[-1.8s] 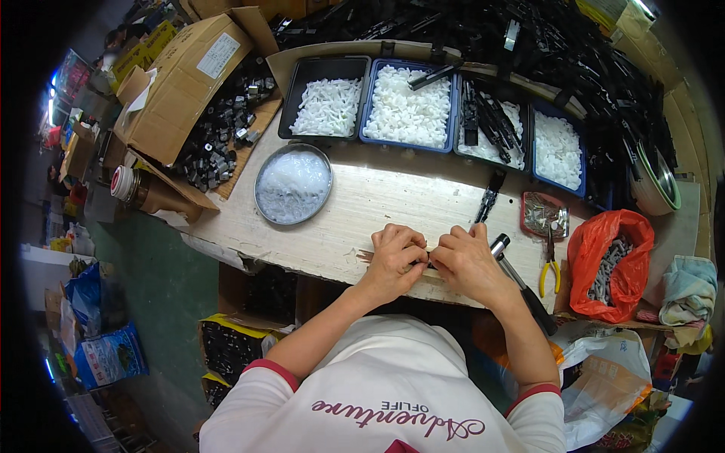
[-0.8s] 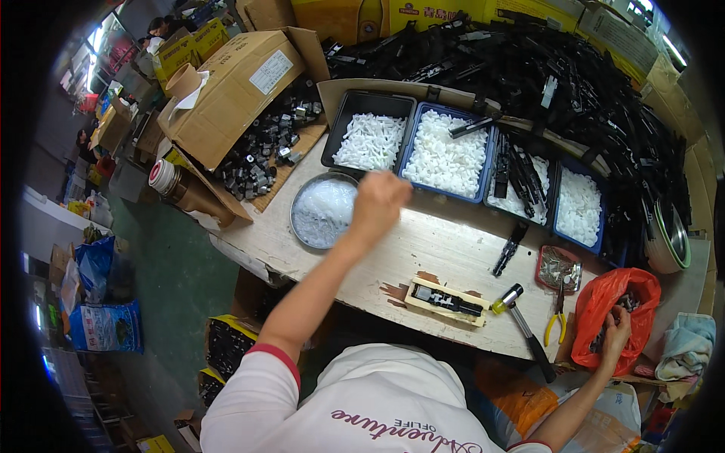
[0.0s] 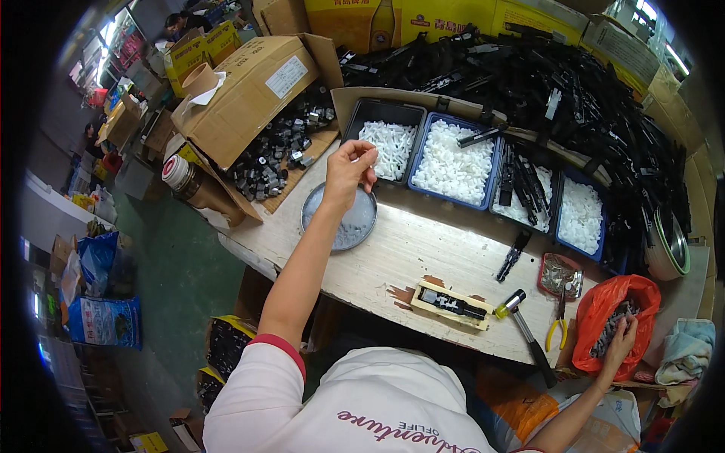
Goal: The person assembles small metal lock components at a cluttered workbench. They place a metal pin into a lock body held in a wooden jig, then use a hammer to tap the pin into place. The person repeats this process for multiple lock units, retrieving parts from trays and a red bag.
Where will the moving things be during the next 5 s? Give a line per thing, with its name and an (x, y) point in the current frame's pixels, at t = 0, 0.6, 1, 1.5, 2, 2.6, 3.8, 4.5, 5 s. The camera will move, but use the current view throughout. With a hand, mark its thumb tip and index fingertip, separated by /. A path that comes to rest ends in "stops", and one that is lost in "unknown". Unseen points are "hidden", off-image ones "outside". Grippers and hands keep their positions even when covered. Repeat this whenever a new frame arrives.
small gray rod piece: hidden hidden (608, 307) (451, 290) (440, 288) (476, 311) (466, 310) stops
slim white plastic piece: (362, 156) (379, 194) (391, 223) (407, 262) (422, 285) (452, 302) hidden hidden hidden
left hand: (375, 152)/(374, 152) (365, 225)/(365, 221) (363, 224)/(364, 220) (399, 257)/(404, 252) (423, 274)/(428, 273) (447, 313)/(453, 292) (448, 311)/(452, 307) stops
right hand: (624, 319)/(625, 318) (621, 320)/(627, 313) (603, 310)/(608, 301) (456, 297)/(457, 286) (457, 303)/(452, 292) (485, 324)/(488, 311) (477, 321)/(477, 311) (486, 329)/(478, 316) (487, 319)/(481, 311)

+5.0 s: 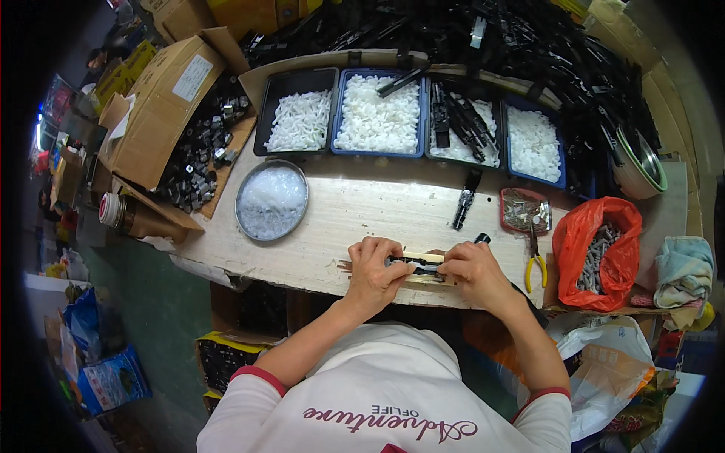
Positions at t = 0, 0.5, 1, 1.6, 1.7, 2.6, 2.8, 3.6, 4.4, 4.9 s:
yellow-faced hammer with black grip: (518, 291) (518, 291) (518, 291) (518, 291) (518, 291) (503, 283) (503, 283) (499, 306) (484, 310) (465, 283)
long black lock body: (419, 267) (424, 269) (383, 261) hidden hidden hidden hidden hidden hidden hidden
long black lock cover: (466, 199) (448, 191) (404, 264) (398, 264) (398, 263) (416, 267) (416, 266) (415, 265) (415, 264) (404, 261)
left hand: (407, 275)/(412, 271) (408, 275)/(413, 266) (368, 274)/(366, 254) (375, 274)/(375, 252) (379, 273)/(380, 250) (381, 273)/(397, 255) (379, 272)/(396, 255) (385, 276)/(417, 270) (381, 271)/(415, 248) (382, 270)/(390, 231)
right hand: (455, 273)/(446, 266) (454, 208)/(456, 189) (414, 275)/(413, 251) (401, 276)/(399, 258) (400, 275)/(398, 257) (478, 263)/(481, 257) (481, 263)/(483, 258) (470, 285)/(471, 269) (454, 288)/(458, 278) (420, 256)/(429, 254)

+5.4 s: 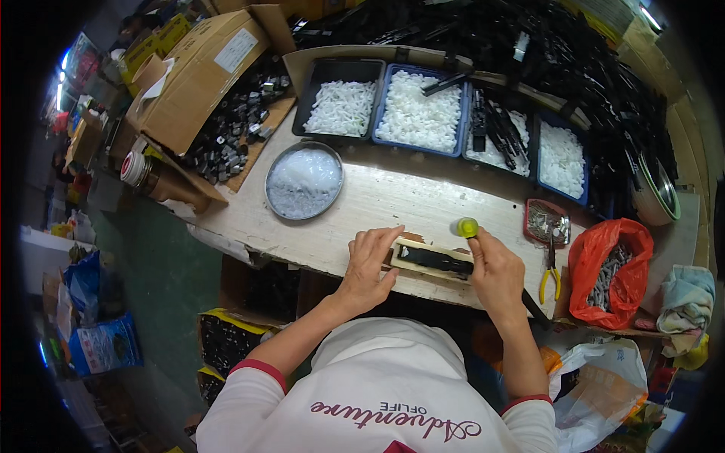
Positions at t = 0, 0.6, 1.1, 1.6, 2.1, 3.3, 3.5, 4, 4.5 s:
yellow-handled pliers: (551, 267) (553, 269) (470, 279) (450, 280) (423, 285) (552, 269) stops
long black lock body: hidden (412, 241) (412, 253) (405, 263) (333, 313) hidden hidden hidden hidden
long black lock cover: (435, 260) (419, 240) (414, 250) (407, 261) (334, 310) hidden hidden hidden hidden
long black lock body: hidden hidden hidden (478, 125) (478, 125) (478, 125) (478, 128) (450, 237) (406, 253)
square metal latch block: hidden hidden hidden hidden hidden (253, 194) (244, 204) (360, 231) (384, 242)
left hand: (395, 272)/(402, 229) (414, 229)/(422, 201) (423, 256)/(429, 244) (422, 263)/(422, 248) (357, 286)/(362, 286) (257, 193)/(253, 188) (250, 204)/(247, 199) (364, 236)/(364, 226) (380, 237)/(382, 232)
right hand: (470, 244)/(474, 231) (547, 279)/(556, 275) (459, 290)/(469, 284) (440, 294)/(452, 286) (426, 302)/(439, 292) (498, 166)/(492, 157) (486, 142)/(478, 136) (463, 249)/(457, 239) (416, 276)/(410, 252)

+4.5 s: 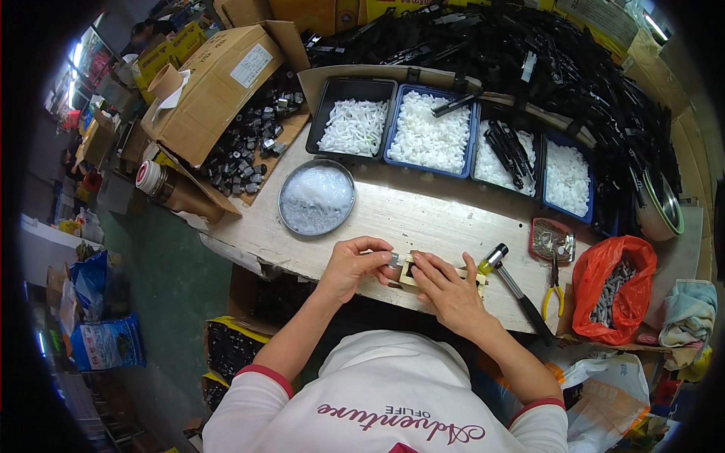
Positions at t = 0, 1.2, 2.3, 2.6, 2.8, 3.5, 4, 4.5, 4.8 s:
long black lock body: (415, 271) (446, 279) stops
square metal latch block: (393, 259) (415, 272) stops
small white plastic cam: hidden hidden (443, 256) (444, 261) (442, 261) (437, 256) (427, 273) stops
left hand: (390, 255)/(392, 250) (438, 168)/(427, 164) (445, 263)/(452, 237) (444, 269)/(454, 234) (443, 268)/(452, 234) (438, 267)/(440, 251) (422, 276)/(430, 260) (450, 243)/(448, 236) (478, 174)/(478, 171)
right hand: (424, 293)/(418, 269) (544, 238)/(547, 232) (466, 249)/(464, 250) (455, 255)/(455, 254) (449, 260)/(451, 255) (440, 261)/(446, 256) (434, 276)/(435, 271) (521, 241)/(524, 237) (539, 236)/(537, 228)

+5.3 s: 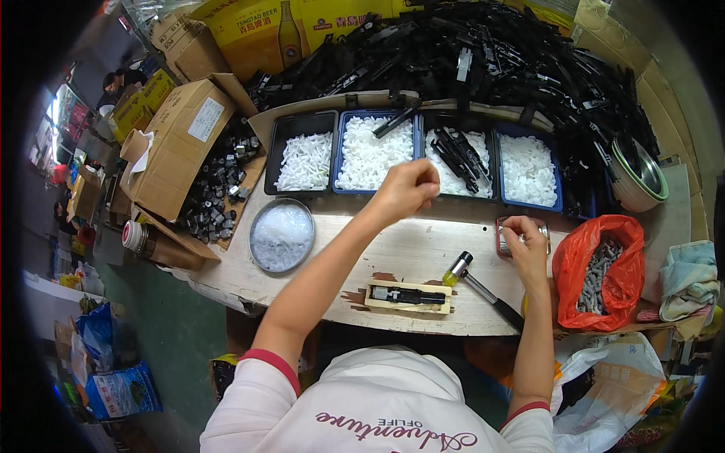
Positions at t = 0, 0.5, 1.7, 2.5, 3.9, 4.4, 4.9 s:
thin metal pin: hidden (429, 263) (412, 286) hidden hidden hidden hidden
small white plastic cam: hidden hidden hidden hidden (455, 262) (429, 270) (423, 273)
thin metal pin: hidden hidden hidden hidden (470, 259) (438, 265) (429, 269)
left hand: (435, 193)/(435, 189) (412, 276)/(416, 266) (398, 292)/(403, 281) (416, 290)/(415, 279) (447, 258)/(452, 251) (421, 269)/(427, 264) (412, 274)/(418, 268)
right hand: (503, 233)/(503, 229) (435, 263)/(435, 263) (416, 293)/(415, 288) (487, 260)/(487, 253) (482, 254)/(477, 254) (446, 262)/(440, 262) (432, 273)/(432, 270)

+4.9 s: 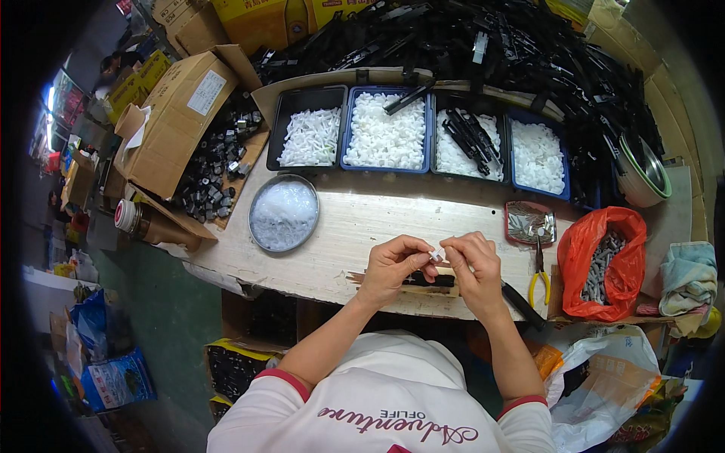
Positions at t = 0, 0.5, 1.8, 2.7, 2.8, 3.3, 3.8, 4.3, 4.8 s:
small white plastic cam: (435, 255) (420, 276) hidden hidden hidden hidden hidden hidden hidden
slim white plastic piece: hidden hidden hidden hidden (323, 118) (309, 116) (309, 177) (301, 214) (283, 236)
small gray rod piece: hidden hidden hidden hidden hidden (612, 254) (616, 260) (574, 237) (488, 252)
left hand: (423, 255)/(430, 250) (407, 278)/(408, 272) (399, 254)/(400, 247) (329, 127)/(321, 127) (326, 121)/(321, 121) (311, 118)/(308, 113) (300, 177)/(294, 173) (306, 220)/(305, 218) (281, 240)/(279, 234)
right hand: (445, 255)/(444, 252) (430, 280)/(432, 277) (596, 256)/(603, 243) (618, 251)/(614, 249) (625, 256)/(621, 254) (611, 252)/(614, 245) (617, 256)/(620, 251) (572, 241)/(574, 231) (490, 262)/(487, 249)

